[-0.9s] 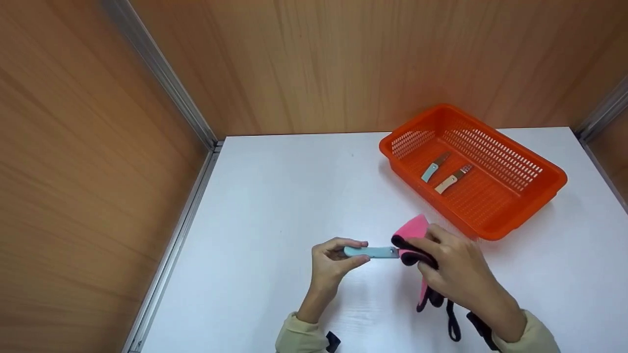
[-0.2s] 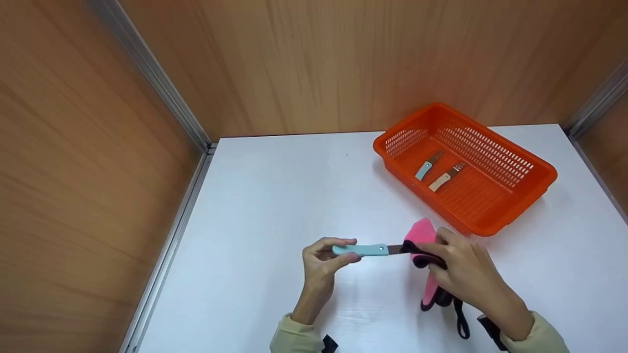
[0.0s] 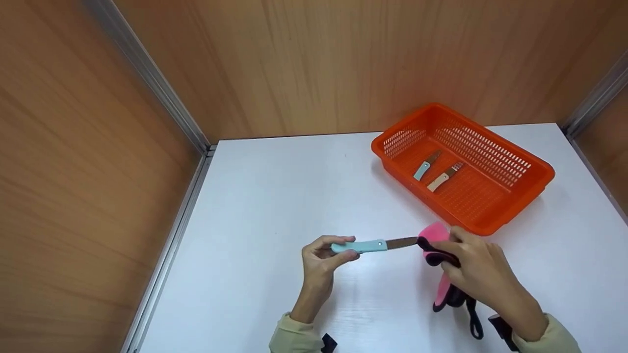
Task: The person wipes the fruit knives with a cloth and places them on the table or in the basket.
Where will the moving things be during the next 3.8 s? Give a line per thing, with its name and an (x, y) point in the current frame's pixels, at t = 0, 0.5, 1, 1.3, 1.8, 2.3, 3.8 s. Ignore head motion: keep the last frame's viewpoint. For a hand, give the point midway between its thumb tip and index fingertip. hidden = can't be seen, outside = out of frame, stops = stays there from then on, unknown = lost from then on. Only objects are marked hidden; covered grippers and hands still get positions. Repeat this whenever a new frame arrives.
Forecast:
fruit knife with light blue handle: (379, 245) (393, 229) (423, 197) (436, 184) (457, 172) (465, 170) hidden
pink cloth with black trim: (444, 267) (468, 277) (510, 289) (532, 287) (514, 288) (513, 283) (514, 283)
left hand: (349, 248) (364, 229) (401, 203) (419, 190) (450, 176) (463, 173) (466, 181)
right hand: (430, 254) (456, 263) (497, 274) (526, 271) (506, 261) (467, 272) (464, 268)

